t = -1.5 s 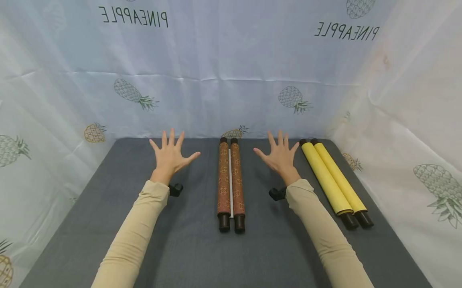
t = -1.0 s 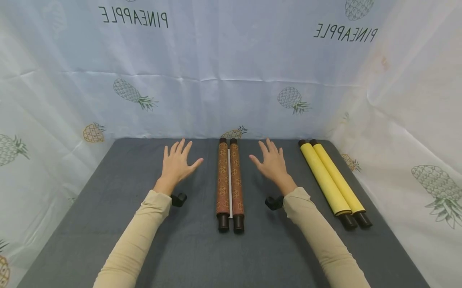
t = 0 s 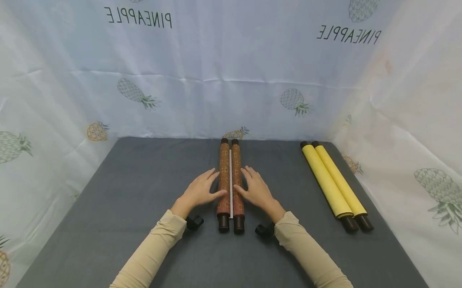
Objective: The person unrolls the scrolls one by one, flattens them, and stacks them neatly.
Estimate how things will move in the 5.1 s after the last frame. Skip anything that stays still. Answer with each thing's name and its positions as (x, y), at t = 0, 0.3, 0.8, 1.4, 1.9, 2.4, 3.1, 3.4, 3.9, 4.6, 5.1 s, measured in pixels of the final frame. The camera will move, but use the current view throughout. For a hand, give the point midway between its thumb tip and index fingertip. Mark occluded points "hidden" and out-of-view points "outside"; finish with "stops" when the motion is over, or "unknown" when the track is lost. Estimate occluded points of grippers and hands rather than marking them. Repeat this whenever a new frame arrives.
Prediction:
left hand: (221, 184) (224, 187) (226, 188) (225, 191) (222, 190) (221, 191) (217, 190) (217, 191) (216, 190) (212, 190) (209, 189)
right hand: (238, 179) (234, 182) (234, 184) (235, 186) (236, 186) (237, 187) (241, 187) (241, 186) (243, 187) (246, 187) (248, 187)

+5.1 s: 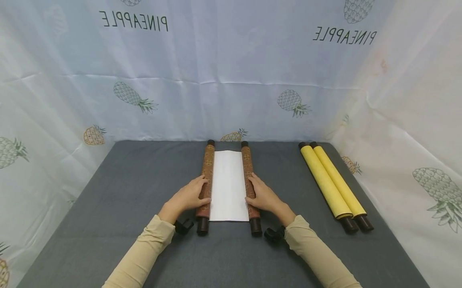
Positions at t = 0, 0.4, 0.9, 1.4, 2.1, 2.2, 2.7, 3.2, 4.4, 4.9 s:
left hand: (208, 192) (204, 191) (202, 192) (203, 194) (198, 189) (198, 189) (194, 190) (191, 191) (184, 190) (185, 191)
right hand: (247, 189) (248, 189) (249, 189) (249, 191) (257, 189) (257, 189) (258, 189) (260, 189) (266, 188) (266, 189)

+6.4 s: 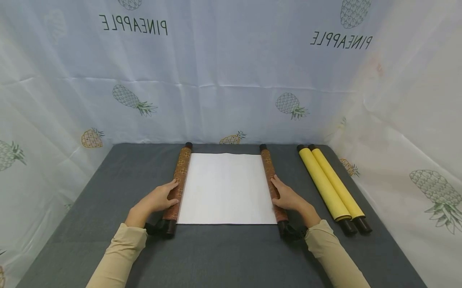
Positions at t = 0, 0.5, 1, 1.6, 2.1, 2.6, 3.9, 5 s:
left hand: (176, 194) (174, 196) (170, 195) (168, 194) (167, 194) (164, 193) (159, 194) (152, 192)
right hand: (274, 190) (273, 192) (277, 191) (277, 192) (279, 192) (280, 192) (285, 192) (291, 191)

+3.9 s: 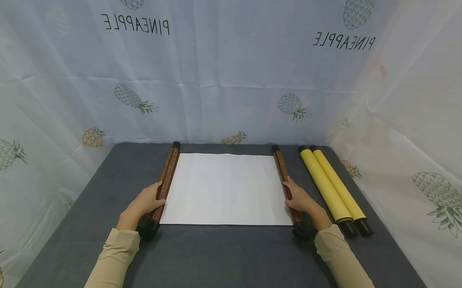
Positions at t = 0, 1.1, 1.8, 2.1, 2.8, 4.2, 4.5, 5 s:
left hand: (160, 194) (153, 192) (154, 190) (154, 189) (149, 191) (147, 186) (161, 184) (202, 193)
right hand: (286, 193) (292, 192) (297, 194) (298, 193) (296, 192) (298, 189) (313, 184) (353, 193)

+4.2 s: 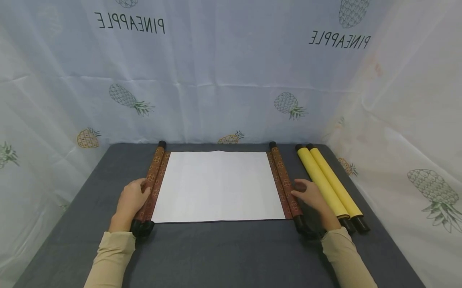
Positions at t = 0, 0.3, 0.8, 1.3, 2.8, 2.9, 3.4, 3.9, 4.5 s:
yellow scroll: (327, 182) (327, 182) (327, 182) (327, 182) (321, 181) (321, 181) (319, 182) (314, 176) (310, 158)
left hand: (143, 187) (158, 185) (199, 193) (245, 207) (333, 219) (334, 219) (327, 215) (325, 211) (313, 199)
right hand: (296, 188) (310, 182) (349, 190) (357, 205) (340, 211) (339, 211) (335, 212) (327, 208) (321, 191)

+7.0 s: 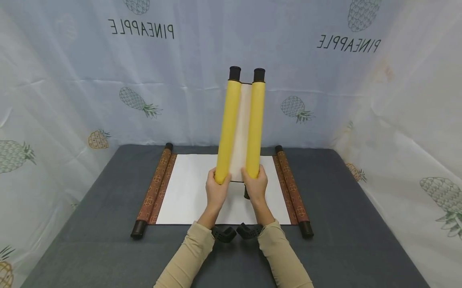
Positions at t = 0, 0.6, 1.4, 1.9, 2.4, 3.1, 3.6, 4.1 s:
left hand: (225, 172) (219, 169) (221, 171) (216, 169) (213, 170) (209, 166) (207, 165) (205, 163)
right hand: (246, 169) (245, 167) (253, 166) (252, 164) (255, 166) (260, 162) stops

